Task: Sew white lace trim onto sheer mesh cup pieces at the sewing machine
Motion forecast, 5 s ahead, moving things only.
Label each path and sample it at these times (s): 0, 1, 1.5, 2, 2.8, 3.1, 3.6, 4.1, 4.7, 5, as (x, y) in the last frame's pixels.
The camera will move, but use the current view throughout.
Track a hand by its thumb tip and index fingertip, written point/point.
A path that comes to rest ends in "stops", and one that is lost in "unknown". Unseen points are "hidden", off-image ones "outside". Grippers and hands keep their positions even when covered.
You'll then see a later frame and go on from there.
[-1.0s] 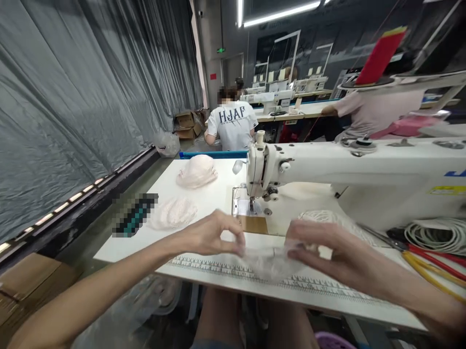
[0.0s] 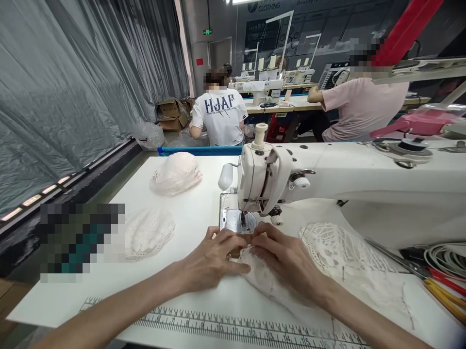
white lace and mesh cup piece: (268, 277) (264, 276) (264, 271) (264, 270) (258, 243) (253, 232) (254, 223) (257, 225) (261, 227) (260, 228)
left hand: (228, 256)/(250, 269) (230, 258)/(253, 261) (225, 257)/(250, 264) (224, 258)/(250, 265) (229, 235)/(249, 237) (229, 225)/(248, 224) (233, 227)/(246, 224) (235, 227)/(239, 233) stops
right hand: (260, 242)/(253, 245) (265, 254)/(257, 260) (250, 230)/(251, 238) (249, 231)/(252, 239) (255, 231)/(250, 222) (258, 220)/(249, 220) (254, 239)/(246, 225) (259, 246)/(251, 250) (259, 257)/(254, 247) (255, 268)/(257, 258)

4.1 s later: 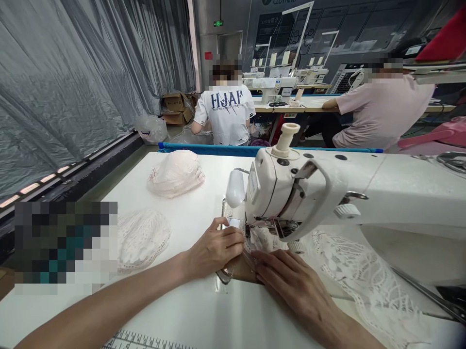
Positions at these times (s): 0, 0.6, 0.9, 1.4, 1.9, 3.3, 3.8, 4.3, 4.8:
white lace and mesh cup piece: (265, 243) (269, 246) (269, 247) (268, 248) (267, 248) outside outside outside outside
right hand: (266, 270)/(256, 272) (267, 286)/(261, 270) (262, 301)/(263, 284) (264, 308)/(261, 281) (266, 308)/(261, 278) unknown

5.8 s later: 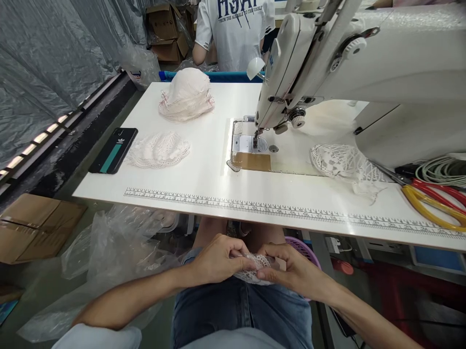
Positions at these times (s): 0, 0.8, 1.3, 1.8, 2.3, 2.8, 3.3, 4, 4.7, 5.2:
white lace and mesh cup piece: (256, 269) (256, 263) (261, 272) (221, 225) (239, 173) (236, 159) (243, 158) (238, 131) stops
left hand: (258, 264)/(249, 267) (257, 262)/(251, 260) (259, 265)/(250, 262) (242, 184)/(239, 187) (257, 153)/(255, 155) (243, 128)/(241, 136) (252, 152)/(249, 150) (252, 146)/(258, 149) (255, 149)/(260, 152) (255, 155)/(258, 154)
right hand: (254, 268)/(261, 273) (258, 265)/(263, 273) (276, 289)/(275, 284) (243, 222)/(257, 242) (276, 159)/(259, 162) (276, 154)/(257, 158) (268, 161)/(253, 157) (266, 161)/(255, 155) (266, 160)/(257, 156) (264, 161)/(258, 152)

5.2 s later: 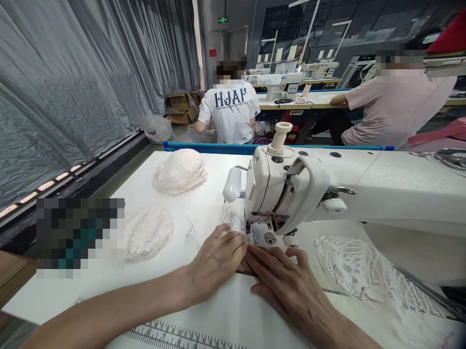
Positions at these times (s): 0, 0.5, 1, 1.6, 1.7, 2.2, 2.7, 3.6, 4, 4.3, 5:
white lace and mesh cup piece: (223, 221) (224, 232) (224, 221) (229, 219) (223, 216) stops
white lace and mesh cup piece: (373, 281) (373, 281) (373, 281) (373, 281) (373, 281) (350, 273) (296, 243) (291, 243) stops
left hand: (244, 256)/(247, 254) (229, 269)/(225, 273) (249, 250)/(252, 246) (249, 249)/(257, 245) (255, 258)/(259, 249) (248, 248)/(256, 248) (247, 244)/(253, 246) (247, 243)/(255, 242) (246, 244)/(253, 246) (247, 245)/(254, 244) (250, 249)/(255, 244)
right hand: (253, 278)/(246, 254) (253, 276)/(245, 259) (254, 279)/(246, 259) (255, 279)/(250, 263) (253, 285)/(253, 269) (324, 271)/(321, 278) (267, 244)/(256, 238) (266, 247)/(254, 238) (265, 246)/(254, 238) (264, 247)/(254, 238) (263, 249)/(258, 248)

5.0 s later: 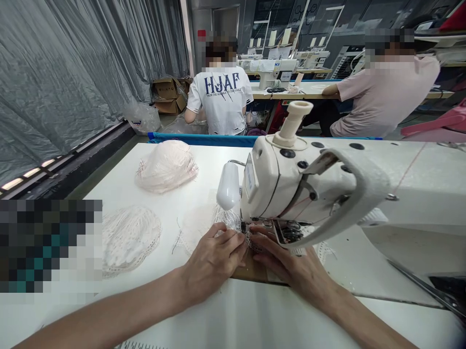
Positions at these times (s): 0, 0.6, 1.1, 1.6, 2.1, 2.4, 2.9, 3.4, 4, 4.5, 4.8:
right hand: (260, 250)/(254, 249) (261, 251)/(255, 250) (262, 251)/(253, 242) (262, 251)/(252, 240) (262, 249)/(253, 241) (263, 248)/(252, 240) (261, 249)/(252, 240) (260, 249)/(257, 246) (261, 262)/(252, 255) (260, 263)/(250, 254) (258, 268)/(249, 256)

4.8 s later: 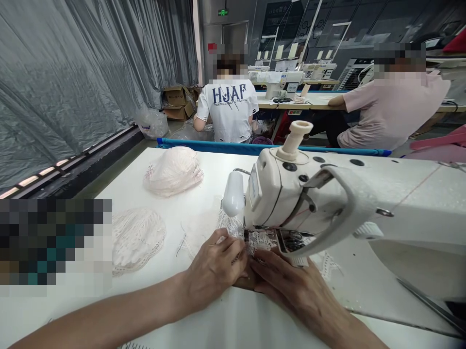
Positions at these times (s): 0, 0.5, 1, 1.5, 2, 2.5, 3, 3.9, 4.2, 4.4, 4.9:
white lace and mesh cup piece: (218, 224) (218, 225) (219, 226) (220, 227) (221, 213) (203, 298) outside outside outside outside outside
white lace and mesh cup piece: (293, 248) (306, 257) (308, 258) (309, 258) (319, 259) (329, 271) (320, 306) (320, 306) (312, 296) outside hidden
left hand: (249, 262)/(251, 254) (243, 267)/(247, 256) (238, 260)/(249, 257) (238, 260)/(252, 257) (240, 238)/(239, 243) (227, 262)/(221, 255) outside unknown
right hand: (260, 277)/(251, 264) (263, 281)/(252, 263) (263, 279)/(253, 266) (264, 279)/(252, 264) (261, 279)/(252, 258) (263, 315)/(264, 263) unknown

